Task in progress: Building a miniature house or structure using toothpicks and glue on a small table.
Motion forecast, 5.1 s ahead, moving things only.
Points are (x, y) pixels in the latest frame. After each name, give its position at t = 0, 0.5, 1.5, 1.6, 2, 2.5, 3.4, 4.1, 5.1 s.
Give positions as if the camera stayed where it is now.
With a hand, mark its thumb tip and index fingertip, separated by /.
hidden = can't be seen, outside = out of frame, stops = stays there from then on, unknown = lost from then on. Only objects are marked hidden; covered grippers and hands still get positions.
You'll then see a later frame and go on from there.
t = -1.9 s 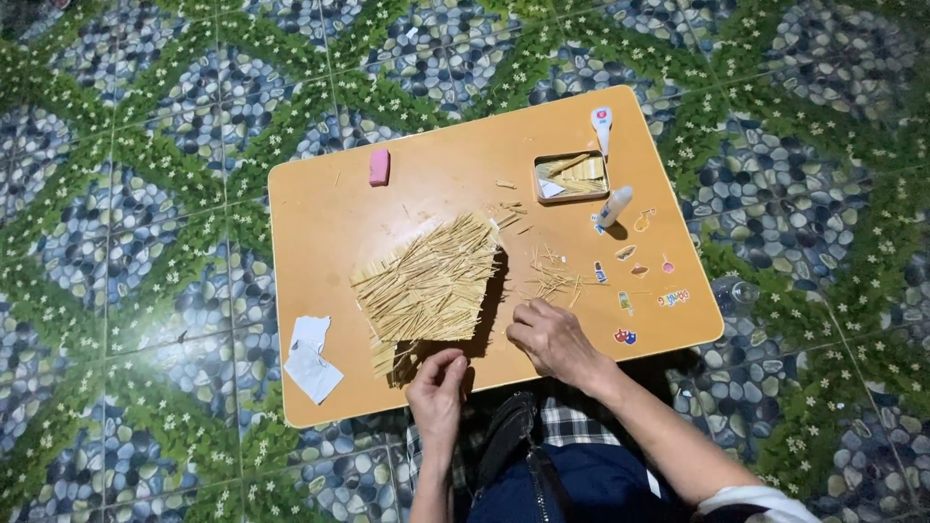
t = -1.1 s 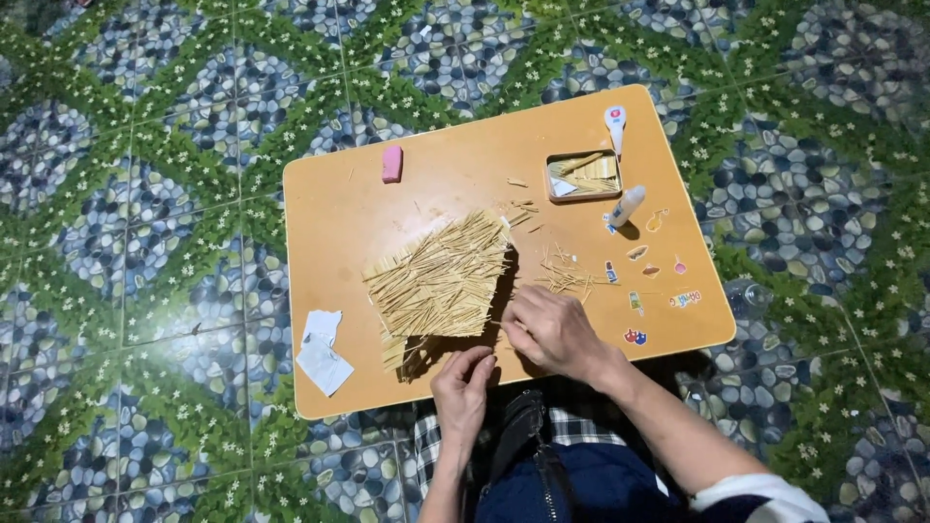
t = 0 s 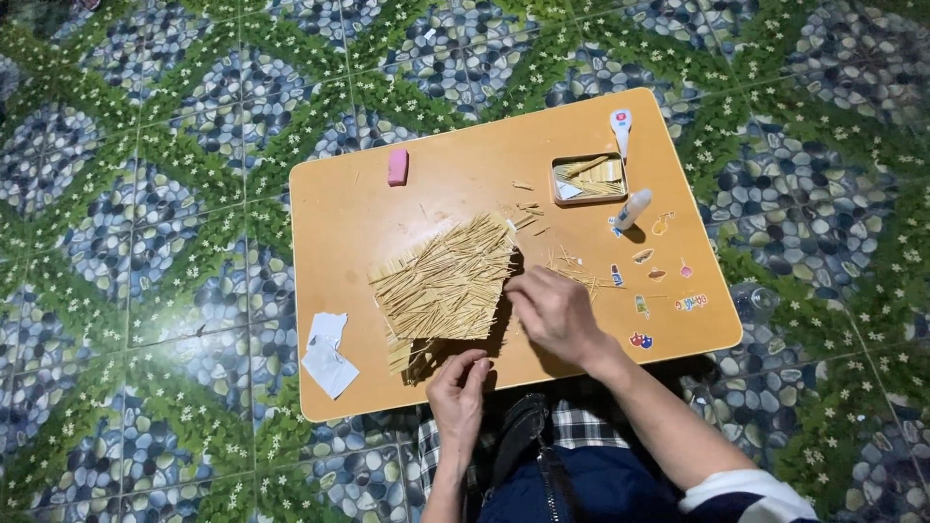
left hand: (486, 363)/(486, 353) (463, 343)/(469, 347) (444, 348)/(451, 354) (439, 353)/(444, 355) (462, 365)/(463, 359) (532, 363)/(534, 357) (439, 357)/(426, 336) (420, 366)/(419, 355) (552, 335)/(553, 320)
right hand: (517, 290)/(513, 293) (507, 337)/(496, 325) (503, 339)/(472, 320) (503, 334)/(482, 318) (600, 300)/(598, 293) (583, 287)/(582, 288) (455, 311)/(460, 315) (470, 276)/(472, 282) (574, 289)/(583, 296)

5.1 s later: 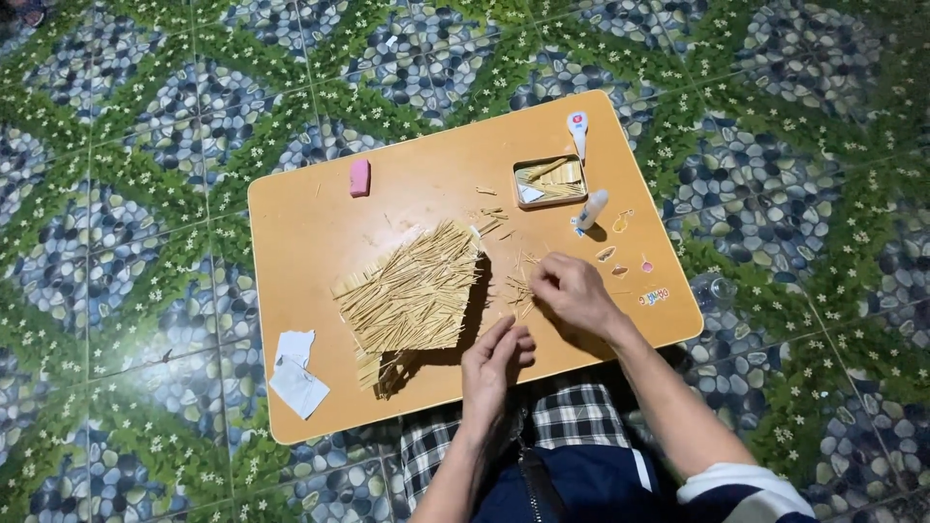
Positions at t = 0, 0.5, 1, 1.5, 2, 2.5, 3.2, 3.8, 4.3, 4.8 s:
thin wooden toothpick: hidden (492, 352) (434, 375) (377, 397) (385, 376) hidden hidden hidden hidden hidden
left hand: (511, 333)/(513, 318) (482, 344)/(485, 334) (429, 358)/(427, 350) (353, 379)/(353, 366) (327, 381)/(358, 336) (304, 398)/(308, 365) (405, 354)/(350, 331) (403, 338)/(352, 319) stops
right hand: (531, 286)/(541, 292) (496, 342)/(498, 342) (449, 333)/(456, 337) (412, 292)/(420, 300) (391, 365)/(400, 364) (404, 299)/(412, 308) (425, 307)/(432, 309) (421, 332)/(429, 334) stops

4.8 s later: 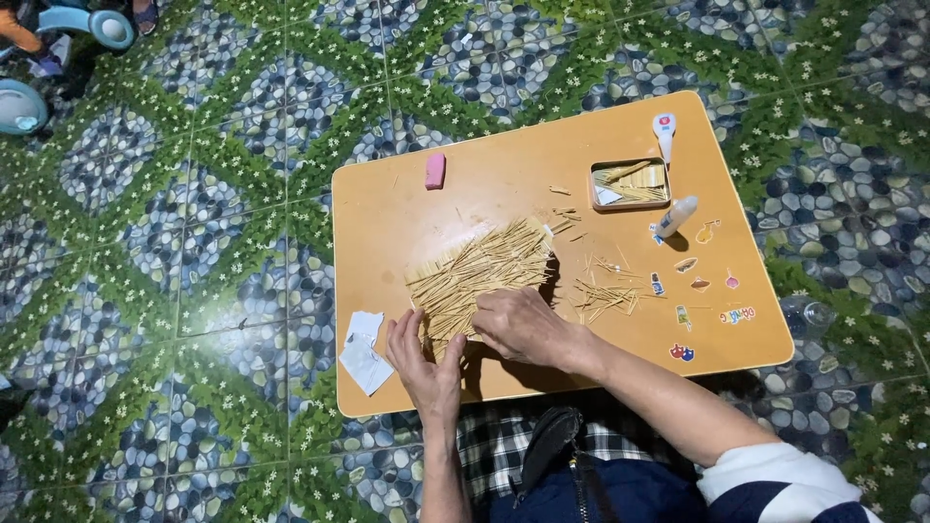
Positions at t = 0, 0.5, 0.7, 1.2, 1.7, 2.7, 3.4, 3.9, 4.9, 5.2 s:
left hand: (467, 336)/(424, 311) (465, 326)/(422, 304) (468, 329)/(423, 305) (469, 327)/(423, 300) (470, 326)/(422, 298) (451, 337)/(406, 314) (526, 377)/(526, 365) (526, 383)/(527, 372) (527, 389)/(528, 382) (585, 380)/(583, 370)
right hand: (482, 327)/(491, 328) (488, 331)/(503, 329) (488, 328)/(500, 328) (496, 329)/(504, 336) (529, 306)/(509, 308) (555, 292)/(556, 298) (602, 286)/(600, 281) (562, 255)/(566, 260) (631, 290)/(633, 289) (637, 287)/(646, 291)

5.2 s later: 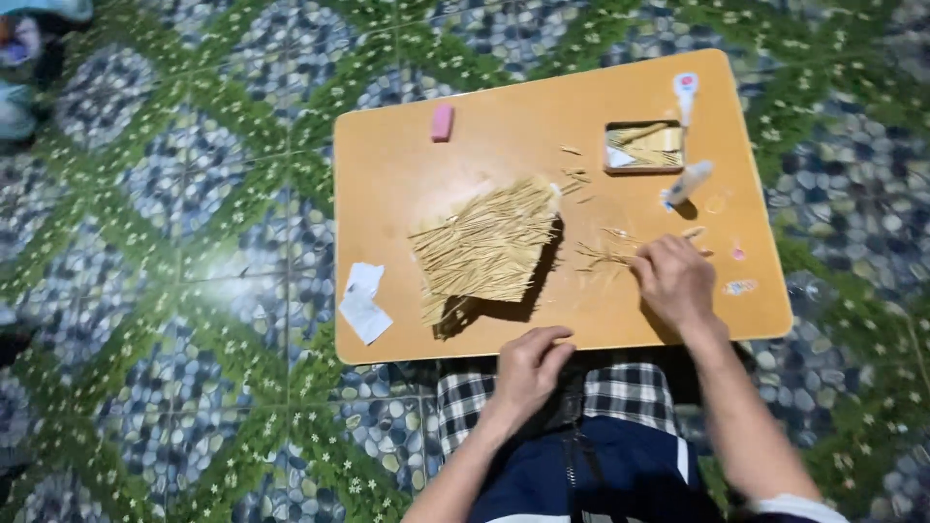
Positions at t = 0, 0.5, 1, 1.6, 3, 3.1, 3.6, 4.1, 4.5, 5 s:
thin wooden toothpick: hidden (587, 324) (560, 326) (503, 333) hidden hidden (486, 324) (486, 326) (496, 330) (511, 335)
left hand: (573, 347)/(571, 337) (590, 332)/(592, 315) (543, 336)/(552, 333) (499, 343)/(502, 338) (483, 341)/(480, 322) (486, 339)/(479, 312) (484, 337)/(488, 329) (490, 340)/(494, 334) (501, 343)/(506, 338) (508, 341)/(513, 335)
right hand: (631, 256)/(640, 261) (597, 322)/(601, 335) (582, 327)/(587, 328) (534, 274)/(537, 282) (517, 293)/(525, 302) (520, 306)/(526, 311) (527, 296)/(535, 301) (516, 279)/(521, 287) (512, 318)/(500, 307) (519, 334)/(519, 334)

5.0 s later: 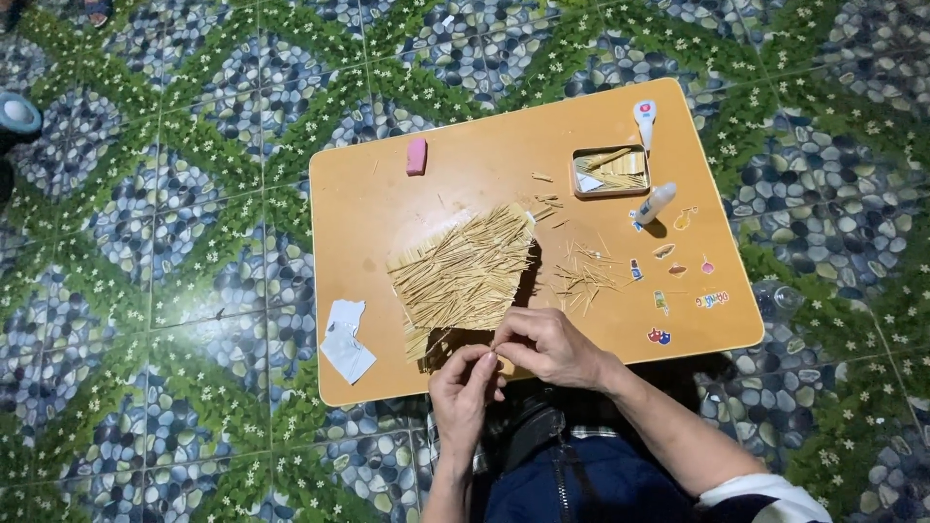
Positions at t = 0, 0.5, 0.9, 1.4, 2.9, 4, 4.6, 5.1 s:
left hand: (492, 360)/(496, 352) (492, 355)/(491, 348) (482, 352)/(479, 338) (479, 355)/(478, 344) (390, 332)/(383, 315) (389, 309)/(391, 313) (403, 295)/(395, 280) (430, 320)/(428, 311)
right hand: (502, 351)/(502, 351) (501, 343)/(502, 342) (519, 302)/(524, 307) (516, 294)/(521, 297) (550, 232)/(540, 228) (524, 215)/(521, 217) (590, 263)/(582, 264) (599, 283)/(603, 265)

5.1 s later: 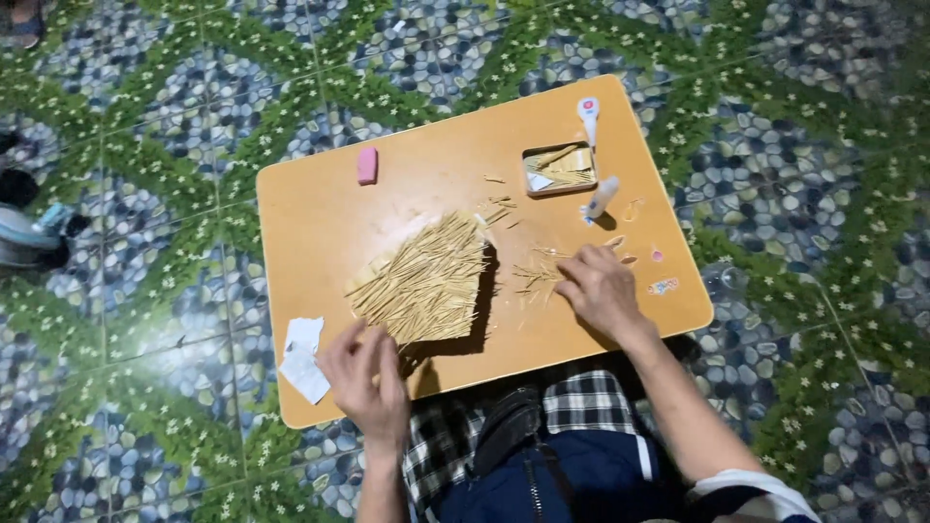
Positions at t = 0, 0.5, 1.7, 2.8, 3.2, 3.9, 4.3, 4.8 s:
left hand: (386, 336)/(383, 326) (532, 360)/(534, 343) (375, 335)/(380, 330) (340, 298)/(339, 291) (339, 303)/(337, 295) (465, 344)/(471, 337) (532, 342)/(538, 330) (509, 310)/(508, 297)
right hand: (558, 283)/(560, 265) (574, 272)/(575, 274) (411, 330)/(404, 330) (370, 263)/(348, 271) (403, 250)/(389, 249) (543, 260)/(545, 259) (550, 258)/(561, 262) (519, 304)/(523, 311)

